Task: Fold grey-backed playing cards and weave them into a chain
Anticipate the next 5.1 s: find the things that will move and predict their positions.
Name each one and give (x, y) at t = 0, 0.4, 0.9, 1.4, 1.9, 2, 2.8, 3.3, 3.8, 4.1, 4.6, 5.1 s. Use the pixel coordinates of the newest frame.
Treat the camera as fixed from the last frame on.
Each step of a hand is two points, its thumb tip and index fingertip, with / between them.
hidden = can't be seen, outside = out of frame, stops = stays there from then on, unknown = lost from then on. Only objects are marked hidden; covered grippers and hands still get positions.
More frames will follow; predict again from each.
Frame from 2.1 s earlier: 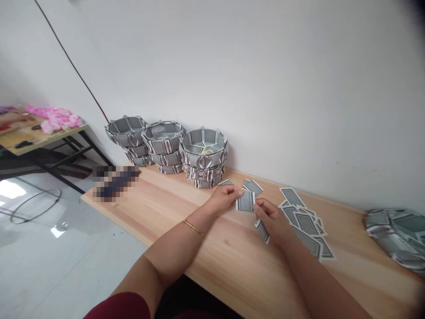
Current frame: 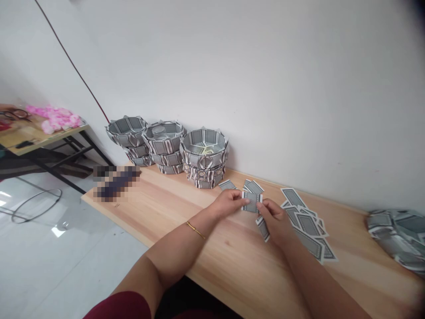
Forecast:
grey folded card piece: (251, 202) (251, 197) (249, 198) (253, 201) (247, 206) (247, 206) (243, 209) (249, 200) (252, 204) (255, 201) (249, 204) (250, 211)
left hand: (252, 202)/(249, 205) (250, 197)/(247, 202) (255, 205)/(253, 207) (252, 202)/(245, 207) (252, 201)/(250, 204) (251, 200)/(249, 203) (252, 201)/(249, 204) (253, 202)/(254, 203) (257, 211)/(259, 209) (254, 206)/(252, 208) (251, 200)/(247, 203) (256, 209)/(254, 210)

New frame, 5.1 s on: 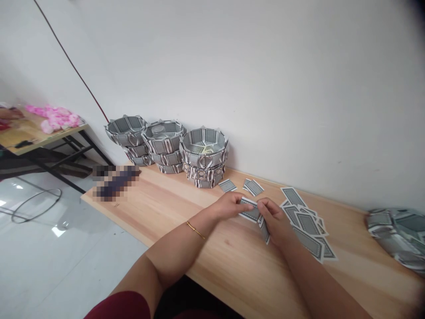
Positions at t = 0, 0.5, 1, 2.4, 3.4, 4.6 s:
grey folded card piece: (250, 210) (257, 208) (261, 215) hidden hidden hidden
stack of folded grey cards: (264, 229) (264, 223) (264, 226) (256, 224) (258, 228) (261, 226)
grey folded card piece: (227, 185) (227, 185) (227, 185) (243, 199) (248, 201) (250, 204)
left hand: (256, 209)/(254, 209) (259, 210)/(255, 219) (265, 231)/(251, 228) (241, 203)/(246, 189) (247, 193)/(243, 199) (251, 199)/(245, 204)
right hand: (258, 204)/(258, 212) (267, 199)/(265, 209) (268, 200)/(264, 208) (258, 201)/(253, 199) (256, 204)/(255, 210) (260, 202)/(257, 208)

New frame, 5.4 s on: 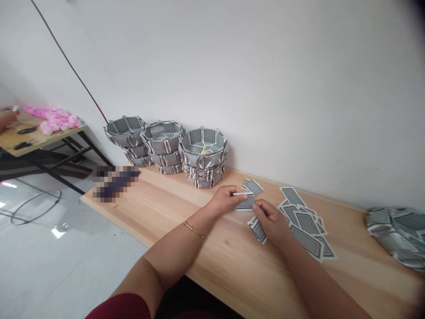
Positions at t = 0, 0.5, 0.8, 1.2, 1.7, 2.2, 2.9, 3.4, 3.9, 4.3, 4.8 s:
stack of folded grey cards: (258, 229) (263, 223) (263, 222) (257, 224) (258, 221) (257, 220) (256, 219) (260, 223) (262, 221) stops
grey folded card piece: (244, 201) (255, 207) (258, 210) (249, 203) (238, 196) (239, 198) stops
grey-backed folded card: (254, 187) (254, 187) (254, 187) (254, 187) (254, 187) (254, 187) (255, 179) (251, 196) (246, 197) stops
left hand: (248, 197)/(244, 199) (252, 203)/(246, 206) (257, 211)/(251, 212) (248, 194)/(243, 198) (235, 190)/(237, 184) (248, 195)/(250, 189) (253, 186)/(251, 185) (257, 206)/(253, 206) (249, 199)/(245, 195) (250, 201)/(246, 199) (249, 200)/(247, 201)
right hand: (253, 206)/(254, 213) (265, 199)/(264, 211) (268, 200)/(268, 213) (256, 203)/(263, 215) (259, 201)/(256, 204) (257, 201)/(254, 205) (258, 199)/(255, 202) (259, 201)/(257, 206) (262, 200)/(260, 207) (258, 202)/(257, 200) (260, 201)/(259, 201)

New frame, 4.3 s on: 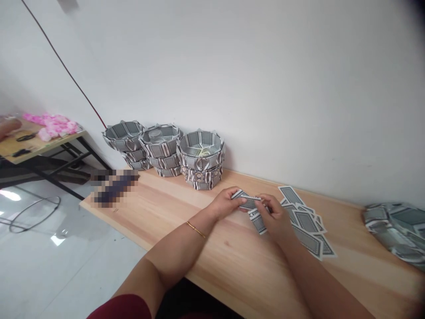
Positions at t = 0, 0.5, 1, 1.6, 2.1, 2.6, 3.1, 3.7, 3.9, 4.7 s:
stack of folded grey cards: (258, 222) (259, 221) (258, 221) (261, 213) (255, 220) (255, 220) (255, 220) (253, 213) stops
grey-backed folded card: (244, 198) (245, 199) (245, 198) (239, 189) stops
grey-backed folded card: (253, 202) (252, 200) (251, 201) (262, 194) (248, 189) stops
left hand: (249, 201)/(245, 199) (248, 200)/(247, 202) (249, 200)/(246, 203) (240, 188)/(237, 190) (239, 187)/(235, 191) (239, 187)/(235, 191) (239, 188)/(236, 192) (240, 188)/(236, 192) (240, 188)/(236, 193) (240, 189)/(239, 188)
right hand: (257, 203)/(256, 200) (259, 202)/(259, 202) (258, 202)/(257, 202) (269, 197)/(267, 191) (264, 198)/(263, 192) (256, 204)/(251, 197) (249, 210)/(250, 199) (251, 213)/(255, 195) (256, 209)/(256, 207) (250, 214)/(246, 211)

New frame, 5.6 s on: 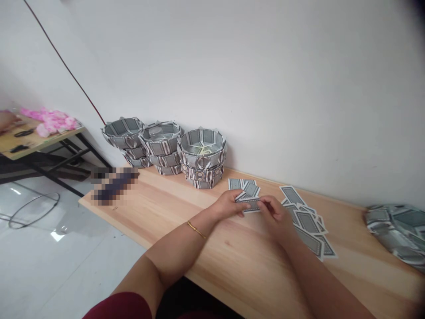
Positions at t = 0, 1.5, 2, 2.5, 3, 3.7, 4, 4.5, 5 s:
left hand: (255, 207)/(251, 202) (251, 198)/(248, 202) (248, 194)/(246, 201) (250, 198)/(247, 203) (247, 195)/(244, 196) (247, 197)/(246, 194) (251, 201)/(248, 199) (247, 196)/(246, 194) (250, 200)/(248, 201)

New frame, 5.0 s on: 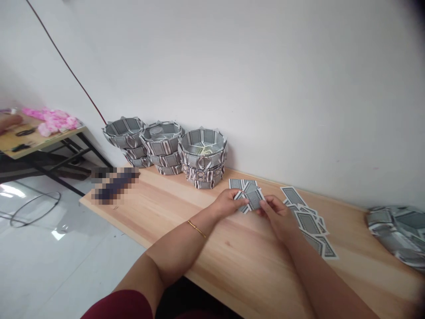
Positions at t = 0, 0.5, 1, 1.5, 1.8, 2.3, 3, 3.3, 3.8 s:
left hand: (251, 201)/(248, 201) (251, 200)/(248, 201) (251, 201)/(248, 203) (251, 199)/(255, 202) (249, 194)/(258, 199) (249, 196)/(258, 202) (248, 193)/(257, 203) (249, 196)/(258, 203) (251, 200)/(261, 205)
right hand: (260, 202)/(259, 205) (260, 201)/(262, 205) (262, 200)/(262, 202) (265, 198)/(264, 204) (262, 200)/(263, 204) (258, 202)/(261, 205) (258, 202)/(261, 206) (258, 203)/(259, 199) (249, 211)/(253, 193)

